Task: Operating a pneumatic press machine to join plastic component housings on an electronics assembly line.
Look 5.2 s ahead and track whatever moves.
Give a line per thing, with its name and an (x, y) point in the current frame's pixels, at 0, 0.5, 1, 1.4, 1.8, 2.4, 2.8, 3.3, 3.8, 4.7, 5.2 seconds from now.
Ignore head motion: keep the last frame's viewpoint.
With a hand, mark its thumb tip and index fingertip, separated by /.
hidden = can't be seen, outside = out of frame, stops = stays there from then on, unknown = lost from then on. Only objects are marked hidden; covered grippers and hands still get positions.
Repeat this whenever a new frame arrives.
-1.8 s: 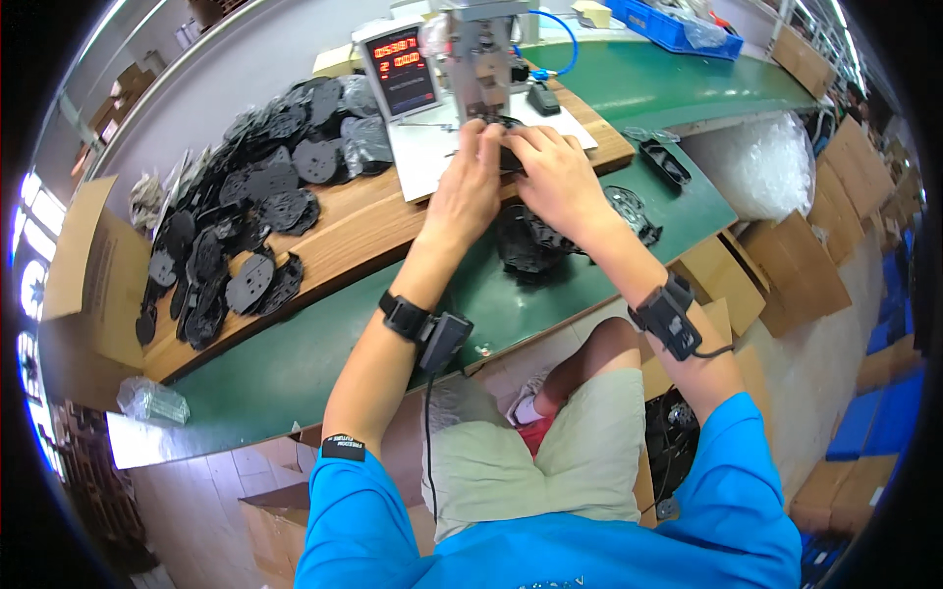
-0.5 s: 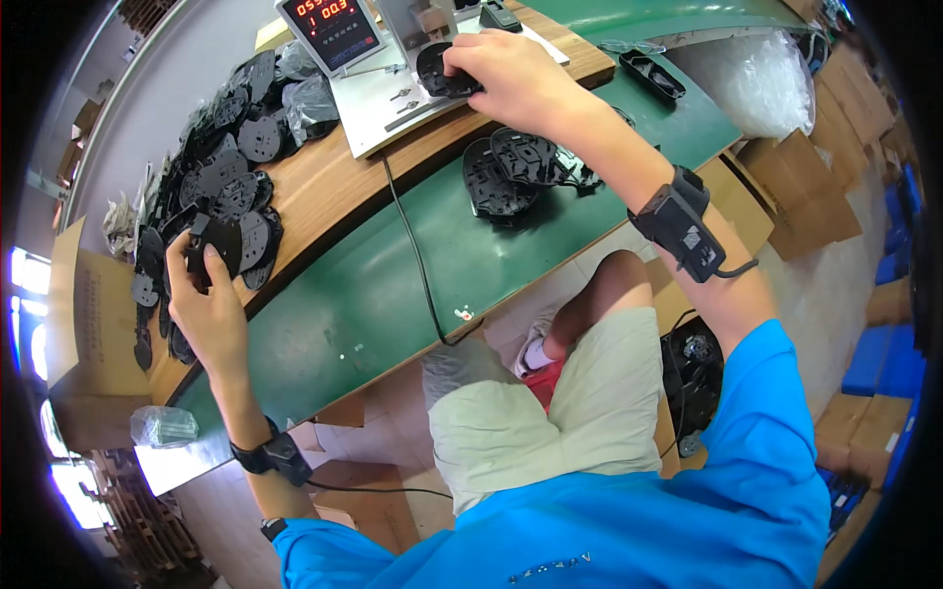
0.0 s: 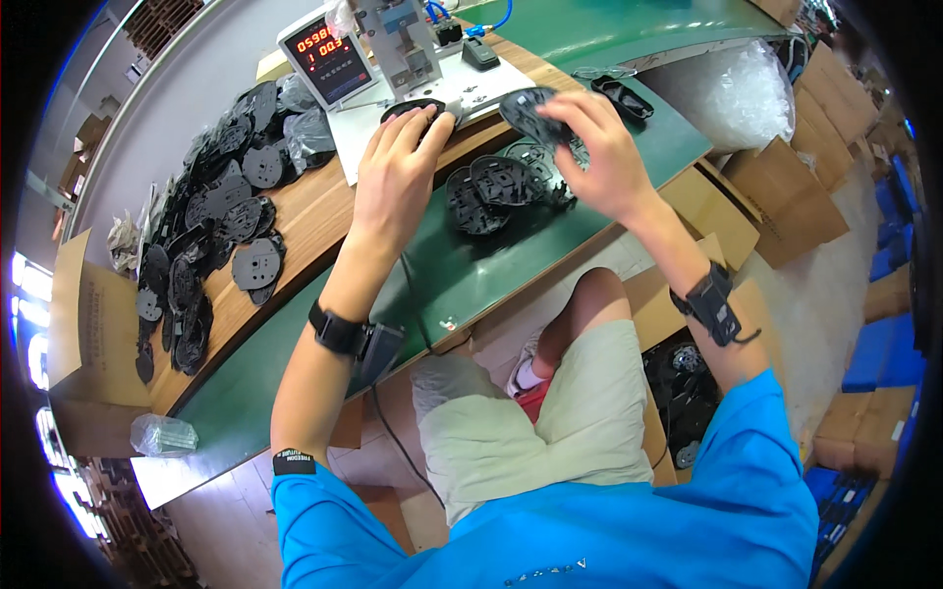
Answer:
black oval plastic housing: (533, 115) (560, 154) hidden hidden hidden hidden hidden hidden hidden hidden hidden
black oval plastic housing: (414, 118) (416, 107) (441, 106) (443, 98) (438, 105) (449, 96) (443, 105) stops
black oval plastic housing: (256, 265) (256, 265) (256, 265) (256, 265) (243, 267) (244, 255) (232, 239) (300, 235) (302, 226) (299, 221) (323, 184)
left hand: (423, 147)/(442, 116) (432, 133)/(449, 104) (450, 136)/(451, 89) (415, 153)/(413, 112) (255, 236)/(228, 231) (246, 227)/(219, 227) (247, 232)/(221, 217) (319, 243)/(301, 210) (317, 243)/(302, 210) (306, 234)/(291, 197) (323, 217)/(331, 174)
right hand: (556, 141)/(543, 110) (603, 118)/(585, 100) (472, 126)/(453, 94) (471, 114)/(444, 93) (472, 118)/(440, 105) (483, 116)/(444, 95) (474, 119)/(439, 105) (473, 117)/(450, 110) (478, 123)/(448, 108) (472, 117)/(451, 105) (470, 115)/(451, 97)

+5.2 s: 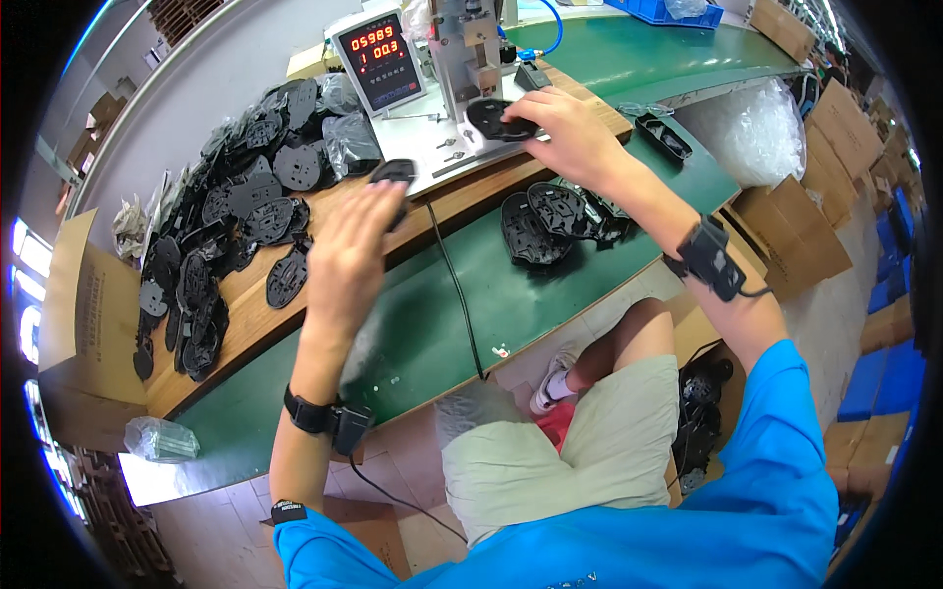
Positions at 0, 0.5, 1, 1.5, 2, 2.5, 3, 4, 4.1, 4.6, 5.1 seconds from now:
black oval plastic housing: (501, 121) (608, 184) hidden hidden hidden hidden hidden hidden hidden hidden hidden
black oval plastic housing: (389, 191) (502, 118) (500, 119) (493, 128) (497, 128) (494, 128) (501, 127) hidden hidden hidden hidden
black oval plastic housing: (287, 277) (287, 277) (287, 277) (284, 280) (376, 232) (374, 209) (413, 162) (500, 122) stops
left hand: (375, 226)/(393, 182) (494, 148)/(515, 117) (498, 152)/(501, 106) (334, 227)/(300, 211) (392, 259)/(384, 217) (376, 229)/(369, 202) (406, 202)/(422, 162) (492, 153)/(499, 111) (497, 157)/(505, 107) (359, 215)/(343, 179) (317, 226)/(288, 209)
right hand: (533, 140)/(516, 120) (618, 218)/(618, 180) (527, 154)/(514, 123) (527, 150)/(510, 129) (535, 148)/(518, 126) (533, 149)/(515, 127) (524, 143)/(513, 122) (541, 160)/(529, 121) (525, 151)/(513, 118) (527, 152)/(507, 127) (538, 149)/(516, 125)

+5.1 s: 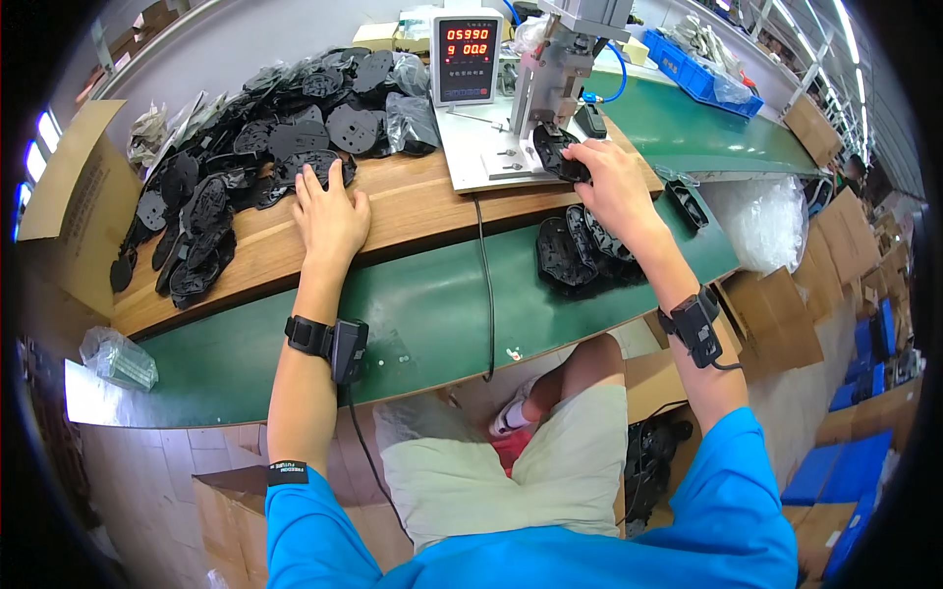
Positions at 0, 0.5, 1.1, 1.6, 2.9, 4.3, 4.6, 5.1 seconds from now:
black oval plastic housing: (561, 152) (559, 152) (559, 153) (568, 155) (645, 226) (646, 233) (645, 235) hidden
black oval plastic housing: (314, 169) (332, 166) (423, 181) (506, 172) (572, 152) (561, 145) (565, 146) (549, 229)
black notched plastic housing: hidden (317, 191) (324, 210) stops
left hand: (352, 190)/(328, 164) (360, 161)/(345, 152) (419, 190)/(421, 157) (478, 200)/(507, 183) (545, 176)/(574, 152) (551, 193)/(573, 171) (545, 191)/(571, 167) (524, 274)/(555, 242)
right hand: (584, 183)/(572, 156) (577, 183)/(569, 156) (579, 184)/(570, 158) (586, 183)/(582, 159) (675, 228)/(660, 219) (655, 245)/(660, 223) (650, 244)/(654, 225) (605, 285)/(612, 252)

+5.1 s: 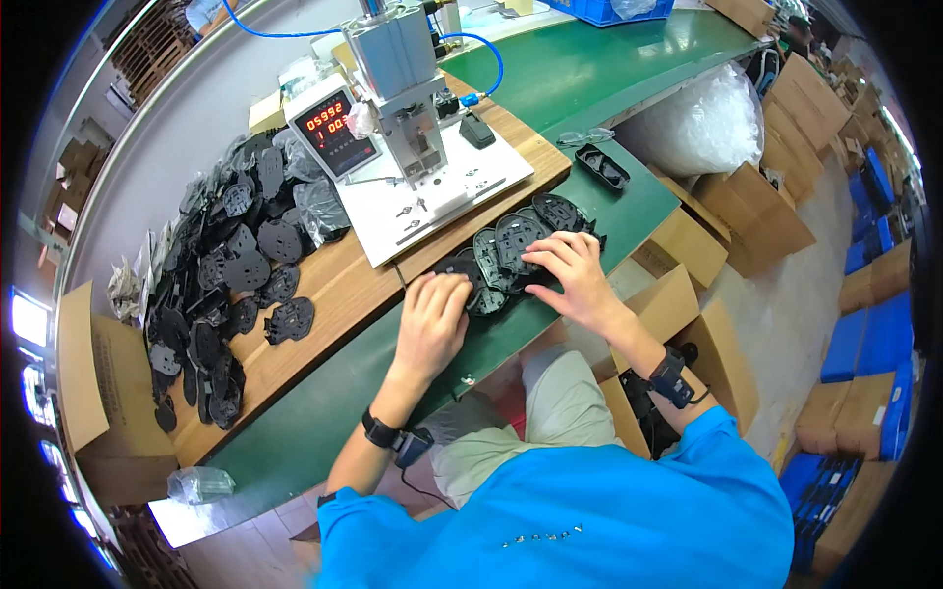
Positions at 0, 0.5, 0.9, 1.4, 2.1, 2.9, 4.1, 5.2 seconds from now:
black oval plastic housing: hidden (467, 309) (473, 268) (502, 103) (464, 110) (469, 110) (540, 242) hidden
stack of black plastic housings: hidden hidden hidden (444, 303) (444, 303) (444, 303) (446, 295) (437, 321)
left hand: (458, 311)/(469, 281) (435, 295)/(430, 261) (446, 290)/(439, 258) (433, 291)/(438, 289) (419, 294)/(427, 293) unknown
right hand: (535, 288)/(529, 260) (517, 331)/(493, 320) (513, 274)/(504, 237) (508, 99)/(513, 89) (457, 132)/(480, 84) (458, 135)/(488, 80) (548, 281)/(537, 246) (516, 129)/(519, 88)

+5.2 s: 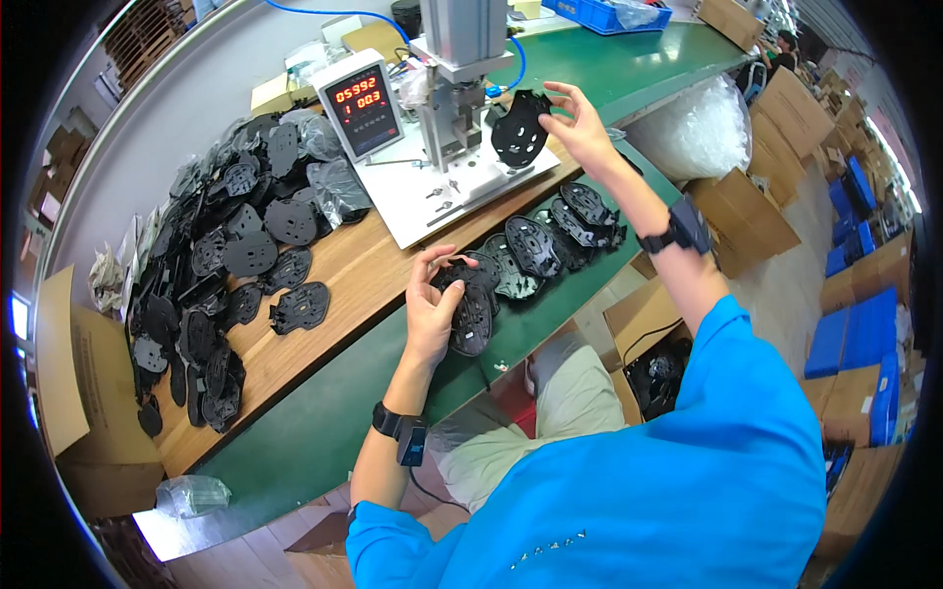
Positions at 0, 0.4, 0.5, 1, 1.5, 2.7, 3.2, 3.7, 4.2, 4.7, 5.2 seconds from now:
black oval plastic housing: (520, 130) (503, 114) (504, 115) (500, 99) (499, 108) hidden hidden hidden hidden hidden hidden
black oval plastic housing: (532, 246) (532, 246) (532, 246) (532, 246) (532, 246) (531, 246) (522, 228) (501, 269) (490, 261) (525, 112) (503, 97)
stack of black plastic housings: (469, 306) (465, 307) (465, 307) (469, 297) (468, 290) (450, 265) (443, 282) (441, 297) (449, 292) (455, 282) (448, 287)
left hand: (464, 283)/(451, 246) (463, 288)/(453, 253) (463, 286)/(455, 252) (462, 276)/(447, 242) (453, 269)/(430, 241) (443, 271)/(446, 247) (424, 257)/(452, 243) (424, 268)/(462, 257) (434, 267)/(446, 257) (440, 259)/(458, 251) (444, 261)/(458, 257)
right hand: (540, 121)/(544, 83) (503, 87)/(497, 80) (502, 87)/(498, 80) (486, 119)/(507, 73) (484, 125)/(504, 81) (534, 279)/(539, 231) (557, 258)/(553, 247) (558, 269)/(550, 266) (503, 261)/(512, 225) (525, 86)/(515, 81) (499, 102)/(510, 77)

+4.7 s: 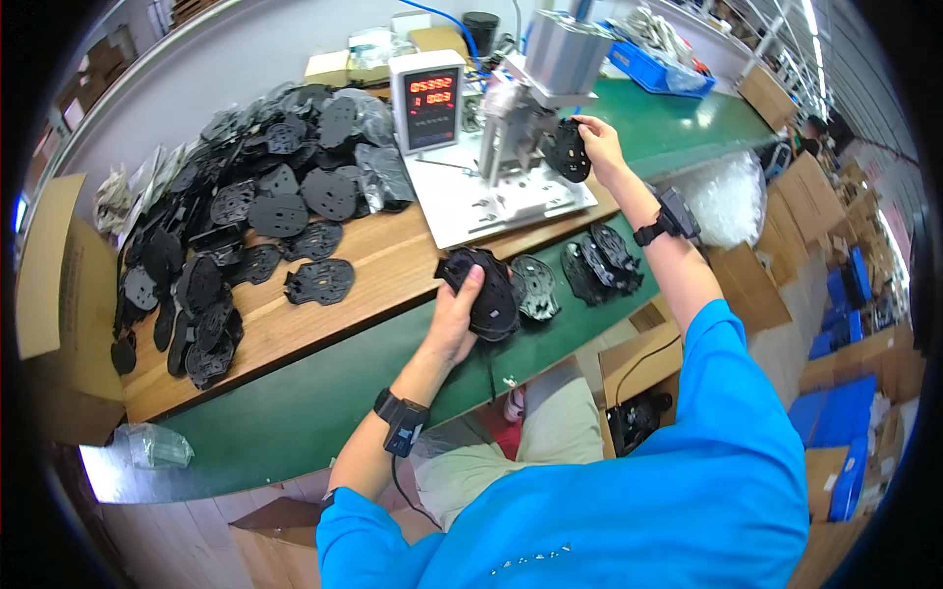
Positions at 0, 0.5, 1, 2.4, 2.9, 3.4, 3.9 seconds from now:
black oval plastic housing: (567, 149) (549, 129) (557, 138) (551, 137) (622, 213) (602, 246) hidden
stack of black plastic housings: (483, 292) (476, 295) (483, 292) (478, 289) (480, 297) (482, 363) (540, 431)
bunch of black plastic housings: (601, 265) (601, 265) (601, 265) (601, 265) (601, 265) (581, 266) (581, 297)
left hand: (474, 267)/(488, 263) (477, 269)/(487, 269) (477, 267)/(488, 265) (466, 262)/(482, 261) (464, 265)/(487, 268) (485, 345)/(475, 331) (539, 408)/(548, 407)
right hand: (573, 125)/(565, 118) (545, 133)/(560, 112) (540, 151)/(556, 108) (530, 150)/(558, 112) (606, 232)/(623, 193) (575, 323)/(582, 264) (585, 343)/(583, 297)

